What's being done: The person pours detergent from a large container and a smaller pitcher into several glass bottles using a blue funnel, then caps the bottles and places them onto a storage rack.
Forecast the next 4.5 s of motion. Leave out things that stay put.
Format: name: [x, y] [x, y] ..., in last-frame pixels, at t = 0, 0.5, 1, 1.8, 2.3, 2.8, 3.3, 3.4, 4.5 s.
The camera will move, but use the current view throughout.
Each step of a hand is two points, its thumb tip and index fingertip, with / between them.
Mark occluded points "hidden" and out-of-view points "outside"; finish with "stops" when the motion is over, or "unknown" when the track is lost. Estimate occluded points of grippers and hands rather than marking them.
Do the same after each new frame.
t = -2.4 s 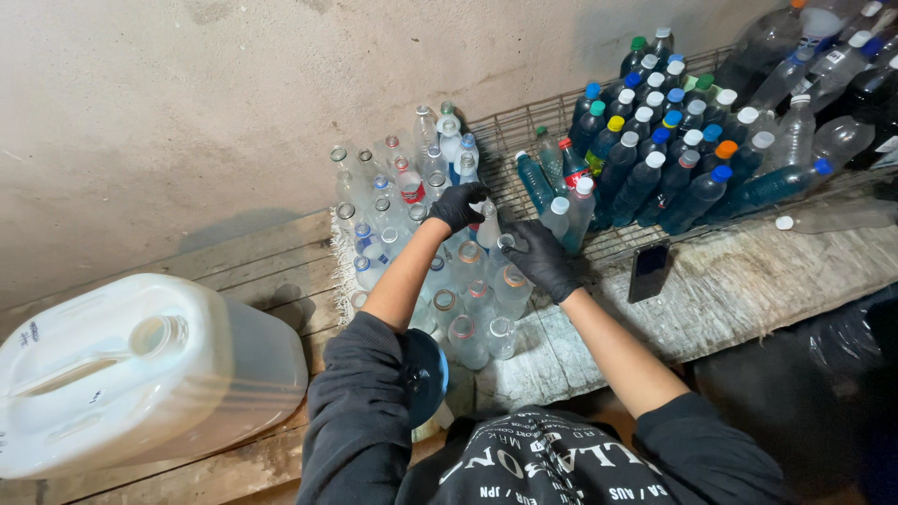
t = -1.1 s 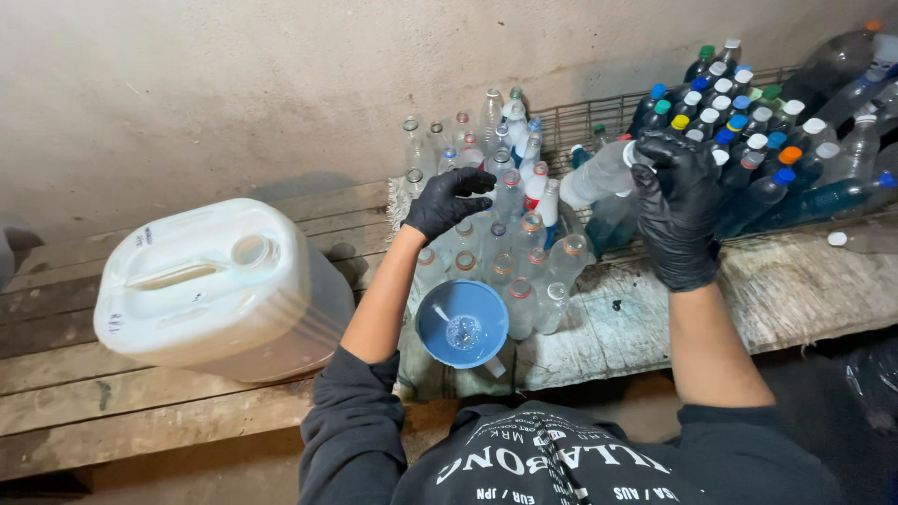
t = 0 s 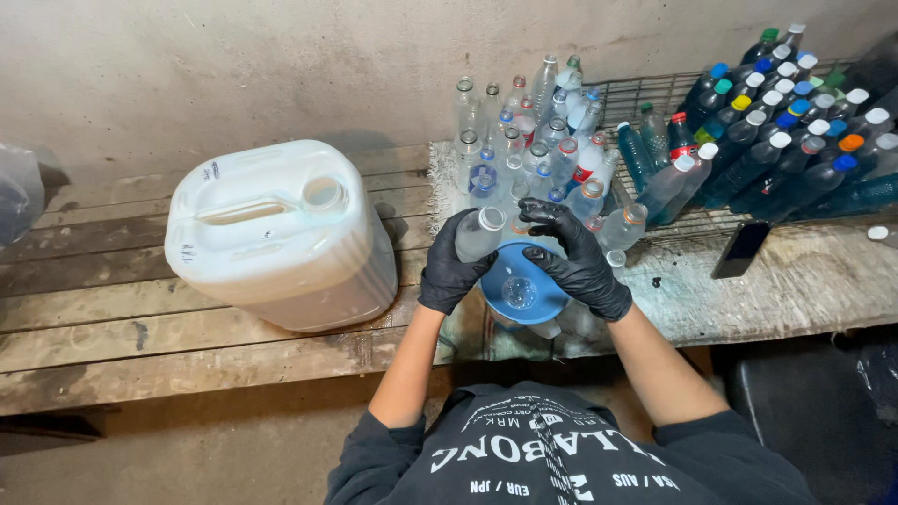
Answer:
clear bottle with white neck: [477, 236] [457, 255] [448, 276] [476, 291] [470, 300] [463, 312] stops
blue funnel: [523, 283] [527, 280] [546, 261] [496, 242] [488, 257] [479, 250] [465, 257] [459, 255] [442, 259]
translucent plastic pitcher: [530, 323] [530, 323] [530, 323] [530, 323] [530, 323] [530, 323] [530, 323] [530, 323] [525, 290]
left hand: [497, 249]/[476, 208] [482, 272]/[456, 236] [473, 291]/[443, 260] [489, 311]/[476, 272] [489, 308]/[471, 267] [474, 295]/[420, 247] [468, 301]/[434, 256] [464, 304]/[425, 262] [447, 308]/[405, 283]
right hand: [520, 249]/[524, 208] [543, 334]/[533, 288] [561, 302]/[556, 291] [508, 288]/[508, 275] [509, 299]/[503, 286] [506, 286]/[499, 270] [524, 287]/[534, 245] [542, 293]/[558, 258] [542, 298]/[548, 318]

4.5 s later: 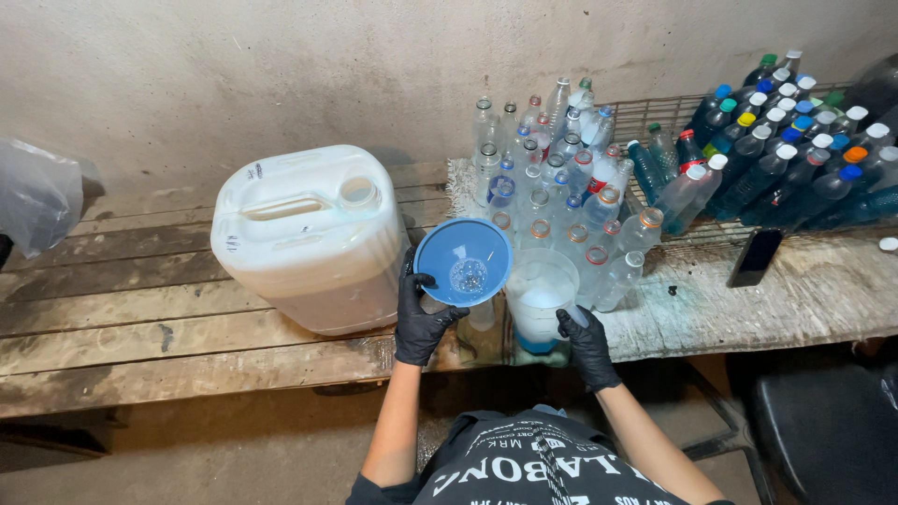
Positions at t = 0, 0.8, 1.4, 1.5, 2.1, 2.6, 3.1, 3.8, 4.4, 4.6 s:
blue funnel: [463, 262] [481, 259] [490, 260] [489, 260] [490, 260] [488, 257] stops
translucent plastic pitcher: [542, 297] [595, 275] [593, 302] [592, 306] [591, 296] [594, 288] [594, 277] [600, 259] [596, 251] [595, 252]
left hand: [469, 308]/[428, 284] [486, 303]/[450, 274] [493, 301]/[460, 272] [494, 302]/[461, 272] [494, 303]/[462, 272] [493, 298]/[459, 271] [490, 294]/[455, 271] stops
right hand: [558, 306]/[565, 326] [619, 241]/[644, 217] [574, 233]/[581, 205] [571, 236]/[577, 207] [568, 234]/[575, 202] [563, 227]/[568, 197] [553, 226]/[557, 193] [556, 223]/[560, 190] [547, 235]/[548, 198] [548, 235]/[547, 196]

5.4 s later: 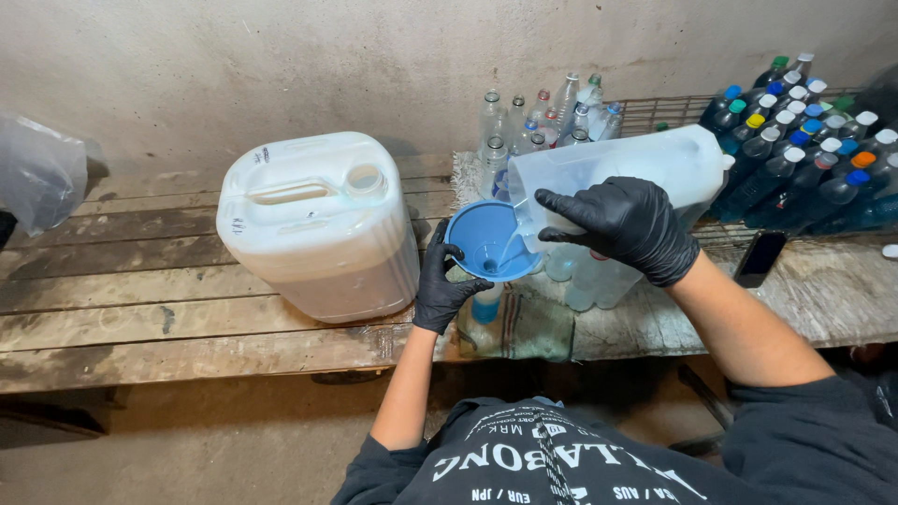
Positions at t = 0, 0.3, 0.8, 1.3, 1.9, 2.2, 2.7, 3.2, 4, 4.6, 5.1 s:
clear bottle with white neck: [485, 303] [485, 303] [485, 303] [485, 303] [485, 303] [485, 303] [485, 303] [489, 289] [498, 214] [640, 145] [657, 154]
blue funnel: [492, 241] [491, 240] [477, 241] [470, 245] [486, 245] [489, 245] [494, 242] [544, 238] [549, 287] [542, 297] [542, 297]
translucent plastic pitcher: [612, 185] [586, 193] [582, 292] [540, 283] [556, 320] stops
left hand: [494, 281]/[462, 257] [492, 280]/[458, 257] [481, 279]/[445, 261] [472, 282]/[434, 267] [486, 282]/[452, 262] [490, 284]/[457, 264] [486, 278]/[439, 226] [504, 279]/[492, 258] [498, 213]/[486, 181] [640, 132]/[633, 92] [670, 139]/[663, 107]
right hand: [549, 227]/[543, 189] [599, 202]/[621, 164] [629, 274]/[630, 264] [571, 299]/[572, 269] [581, 322]/[588, 301] [594, 303]/[603, 287] [525, 275]/[520, 260] [565, 279]/[567, 265] [569, 326]/[572, 295] [640, 278]/[647, 258] [668, 254]/[676, 234]

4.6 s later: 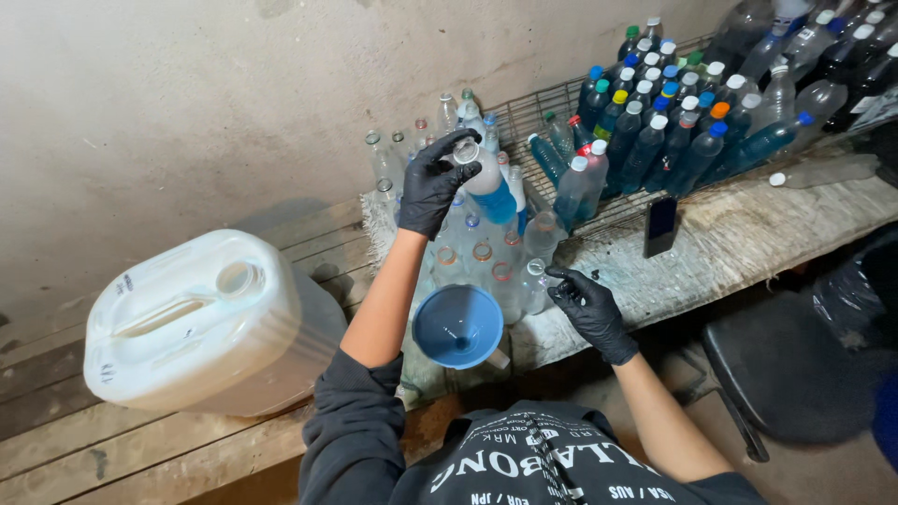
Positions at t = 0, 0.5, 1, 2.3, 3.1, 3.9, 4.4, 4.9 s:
clear bottle with white neck: [485, 182] [527, 167] [532, 199] [531, 215] [524, 222] stops
clear bottle with orange neck ring: [542, 236] [542, 236] [542, 236] [548, 244] [543, 241] [487, 207] [381, 316] [379, 329]
left hand: [489, 164]/[471, 128] [536, 148]/[521, 120] [543, 184]/[536, 157] [527, 216]/[534, 184] [488, 246]/[486, 223] [410, 293]/[395, 260] [411, 331]/[369, 291] [406, 339]/[371, 319]
right hand: [546, 290]/[547, 269] [568, 256]/[570, 236] [550, 246]/[548, 218] [551, 248]/[550, 226] [546, 236]/[548, 223] [522, 209]/[533, 198] [396, 322]/[389, 295] [484, 361]/[477, 350]

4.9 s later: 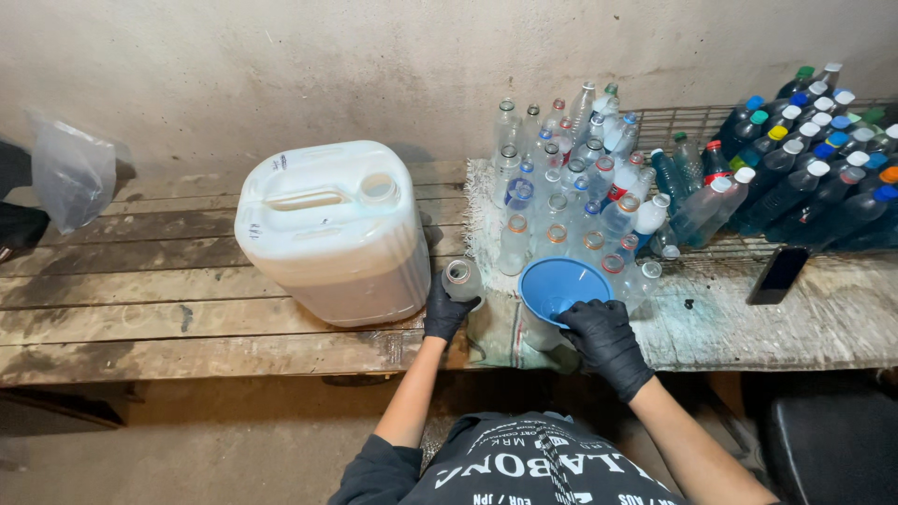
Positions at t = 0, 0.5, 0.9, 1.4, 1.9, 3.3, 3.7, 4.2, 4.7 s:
blue funnel: [563, 293] [541, 219] [486, 261] [495, 284] [484, 284] stops
translucent plastic pitcher: [549, 337] [549, 337] [549, 337] [549, 337] [549, 337] [549, 337] [549, 337] [542, 303] [551, 320]
clear bottle with orange neck ring: [460, 279] [465, 291] [454, 306] [463, 309] [460, 307] [445, 237] stops
left hand: [483, 297]/[455, 268] [485, 309]/[458, 279] [479, 316]/[448, 290] [482, 320]/[460, 294] [481, 319]/[459, 291] [464, 252]/[422, 228] [450, 254]/[421, 227] [520, 289]/[513, 266] [533, 316]/[522, 290]
right hand: [562, 337]/[559, 324] [563, 230]/[570, 202] [478, 228]/[472, 228] [474, 268]/[483, 273] [471, 260]/[461, 258] [556, 306]/[549, 294] [564, 301]/[560, 286] [563, 330]/[580, 310] [569, 350]/[577, 342]

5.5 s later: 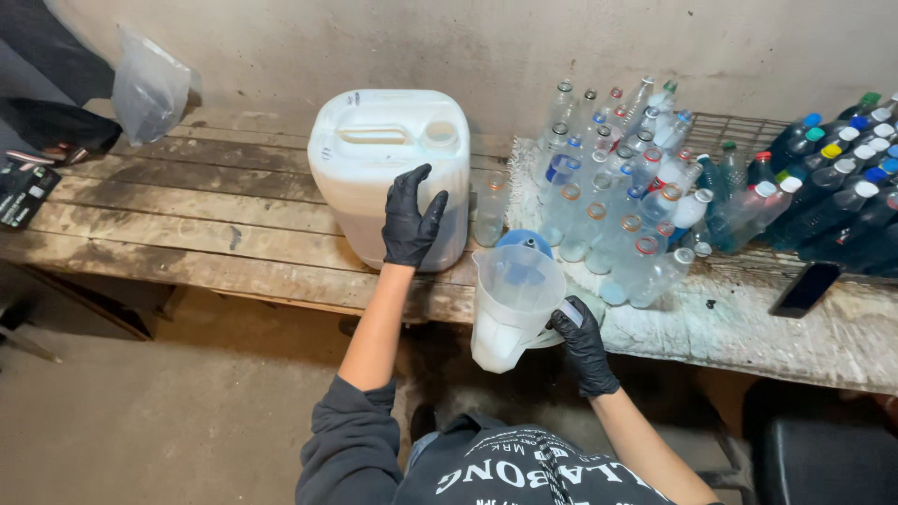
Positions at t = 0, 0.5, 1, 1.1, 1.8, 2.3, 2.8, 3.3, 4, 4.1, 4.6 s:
translucent plastic pitcher: [514, 304] [448, 270] [428, 268] [431, 276] [433, 343] [417, 437] [430, 466] [437, 467] [431, 466] stops
large white jerrycan: [390, 178] [402, 176] [405, 179] [403, 179] [392, 222] [396, 271] [407, 288] stops
left hand: [443, 191]/[426, 162] [419, 142]/[407, 127] [426, 151]/[416, 139] [425, 155]/[413, 143] [417, 233]/[397, 216] [414, 309]/[408, 301] [414, 364]/[415, 348] [414, 387]/[407, 382] [411, 383]/[406, 382] [410, 383]/[407, 382] [415, 367]/[414, 363]
right hand: [546, 309]/[553, 306] [495, 279]/[501, 278] [479, 279]/[490, 273] [482, 287]/[492, 283] [504, 317]/[510, 326] [485, 338]/[493, 359] [505, 392]/[503, 424] [509, 414]/[501, 439] [503, 425]/[492, 454] [504, 426]/[494, 456] [503, 429]/[491, 462]

